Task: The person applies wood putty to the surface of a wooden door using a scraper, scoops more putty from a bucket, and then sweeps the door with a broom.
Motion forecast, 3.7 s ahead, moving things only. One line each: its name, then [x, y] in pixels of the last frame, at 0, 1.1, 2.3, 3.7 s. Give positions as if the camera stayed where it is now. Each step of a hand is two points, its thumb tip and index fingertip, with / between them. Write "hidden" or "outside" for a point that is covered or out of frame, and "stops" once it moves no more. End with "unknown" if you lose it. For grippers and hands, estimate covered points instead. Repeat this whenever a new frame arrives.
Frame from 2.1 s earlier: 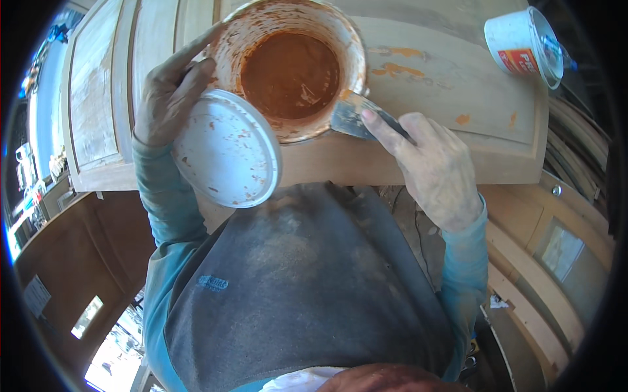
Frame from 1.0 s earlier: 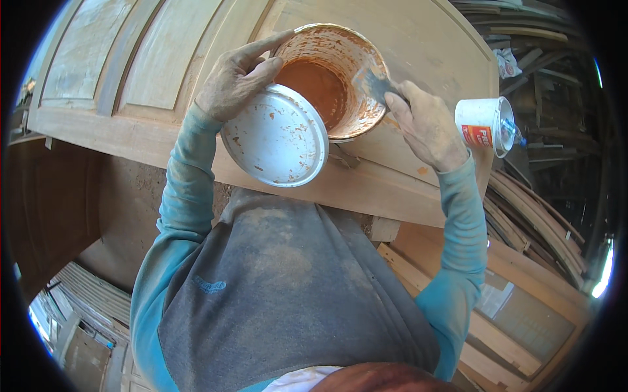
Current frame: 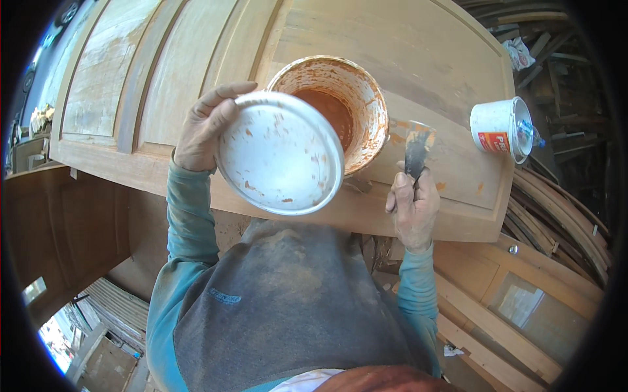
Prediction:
white bucket of orange putty: [339, 106] [339, 106] [339, 106] [285, 157]
round white bucket lid: [280, 153] [315, 110] [321, 104] [303, 102]
putty scraper: [416, 155] [394, 125] [454, 96] [366, 150]
left hand: [234, 104]/[251, 87] [317, 46]/[315, 43] [350, 116]/[341, 57] [252, 56]/[264, 58]
right hand: [397, 175]/[394, 172] [369, 142]/[376, 141] [443, 118]/[458, 89] [372, 186]/[392, 157]

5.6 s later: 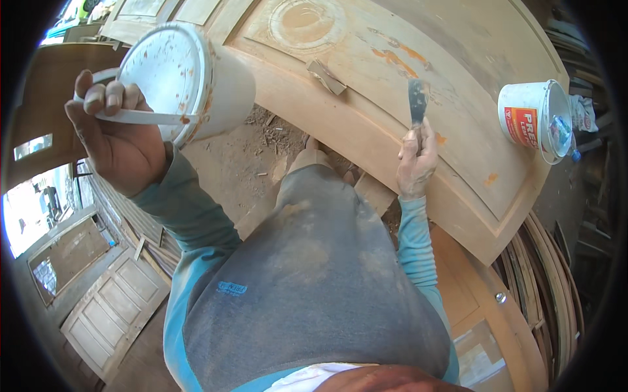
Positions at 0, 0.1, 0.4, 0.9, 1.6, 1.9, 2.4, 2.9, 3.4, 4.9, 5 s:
white bucket of orange putty: [211, 90] [214, 126] [244, 177] [265, 231] [307, 250] [307, 263] [311, 263] [313, 252] [312, 255] [215, 240] [211, 241]
round white bucket lid: [165, 86] [171, 125] [207, 201] [254, 251] [299, 260] [301, 276] [307, 278] [309, 267] [312, 263] [207, 246] [203, 248]
putty scraper: [418, 106] [414, 109] [412, 113] [396, 114] [345, 147] [332, 147] [331, 131] [289, 133] hidden [214, 238] [206, 241]
left hand: [71, 119]/[86, 77] [80, 165]/[89, 120] [123, 241]/[122, 200] [230, 277]/[252, 255] [309, 271]/[310, 263] [307, 285]/[309, 276] [308, 283]/[311, 275] [308, 276]/[310, 272] [309, 263]/[308, 260] [204, 250]/[205, 248] [199, 252]/[202, 250]
right hand: [408, 136]/[414, 125] [413, 130]/[413, 122] [412, 133]/[404, 131] [400, 142]/[392, 133] [350, 175]/[343, 171] [340, 165]/[333, 160] [341, 155]/[332, 149] [307, 147]/[303, 142] [309, 144]/[308, 143] [213, 240]/[207, 231] [209, 232]/[200, 224]

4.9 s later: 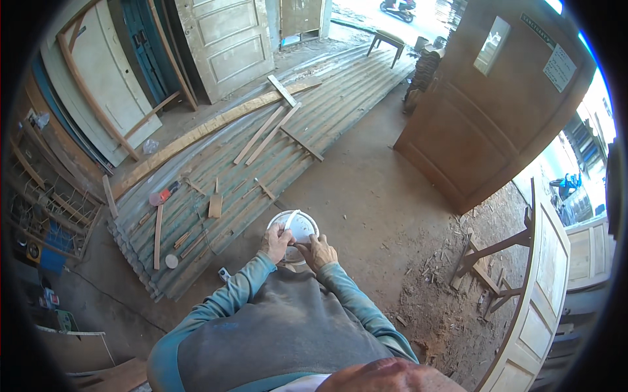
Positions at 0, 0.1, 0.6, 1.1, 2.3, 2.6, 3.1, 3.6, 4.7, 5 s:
white bucket of orange putty: [293, 241] [292, 233] [264, 189] [231, 172] hidden hidden hidden hidden [227, 178] [227, 178]
round white bucket lid: [293, 236] [291, 227] [258, 180] [231, 164] hidden hidden hidden hidden [222, 168] [222, 168]
putty scraper: [300, 246] [301, 236] [271, 184] [238, 167] hidden hidden hidden hidden hidden hidden
left hand: [289, 229]/[290, 231] [287, 219]/[288, 223] [262, 180]/[260, 183] [233, 168]/[229, 171] [281, 243]/[284, 243] [272, 258]/[276, 257] [284, 386]/[292, 386] unknown
right hand: [299, 246]/[312, 237] [308, 239]/[321, 227] [323, 252]/[329, 259] [316, 224]/[321, 232] [211, 332]/[210, 329] [200, 306]/[198, 306] [205, 372]/[205, 367] outside unknown

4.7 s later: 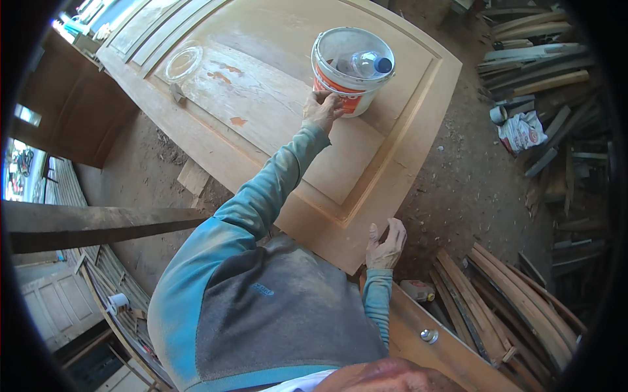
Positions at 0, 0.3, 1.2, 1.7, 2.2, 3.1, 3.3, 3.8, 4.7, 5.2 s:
white glue bucket with red label and bottle inside: [350, 73] [346, 70] [358, 76] [255, 257] [204, 340] [171, 354] [166, 349] [164, 346] stops
left hand: [335, 93]/[331, 92] [333, 92]/[326, 92] [354, 42]/[350, 44] [175, 268]/[189, 246] [201, 342]/[207, 342] [180, 372]/[183, 371] [170, 368]/[172, 368] [160, 355]/[162, 355] [167, 328]/[168, 327] [175, 289]/[176, 287]
right hand: [372, 226]/[392, 218] [377, 218]/[389, 219] [376, 215]/[386, 216] [376, 208]/[386, 201] [259, 265]/[251, 248] [215, 214]/[220, 211] [194, 212]/[198, 210] [215, 245]/[219, 241] [212, 319]/[217, 316] [261, 322]/[263, 322]

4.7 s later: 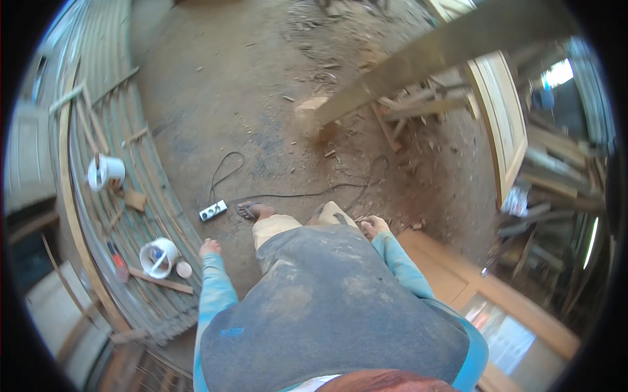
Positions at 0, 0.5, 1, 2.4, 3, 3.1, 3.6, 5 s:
left hand: [205, 232]/[208, 232] [293, 174]/[290, 172] [355, 173]/[350, 172] [475, 129]/[459, 125] [496, 121]/[500, 110] [506, 119]/[511, 109] [513, 107]/[510, 95] [498, 84]/[491, 84]
right hand: [361, 223]/[361, 223] [383, 241]/[380, 243] [381, 258]/[379, 260] [518, 182]/[523, 175] [524, 162]/[523, 155] [527, 159]/[527, 153] [527, 155]/[526, 150] [505, 69]/[502, 66]

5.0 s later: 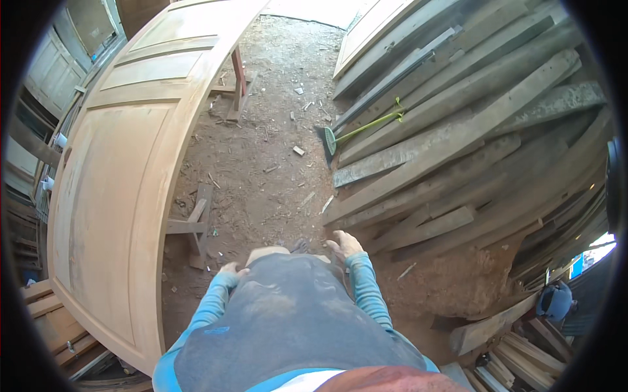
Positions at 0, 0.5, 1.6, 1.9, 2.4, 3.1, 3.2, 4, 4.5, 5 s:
green broom: [358, 131] [358, 131] [362, 139] [348, 143] [335, 75] [390, 16] [392, 15] [380, 17] [320, 65] [387, 17]
left hand: [244, 268]/[235, 260] [252, 250]/[245, 257] [262, 211]/[261, 219] [275, 160]/[272, 167] [262, 127]/[261, 133] [272, 57]/[270, 61] [274, 54]/[272, 58] [313, 10]/[311, 13] [298, 17]/[294, 18] [331, 14]/[330, 16]
right hand: [328, 250]/[335, 241] [345, 169]/[350, 164] [397, 130]/[397, 131] [363, 142]/[366, 146] [354, 83]/[357, 84] [372, 17]/[375, 19] [374, 16]/[378, 18] [359, 7]/[366, 10] [307, 47]/[307, 54] [362, 0]/[366, 5]

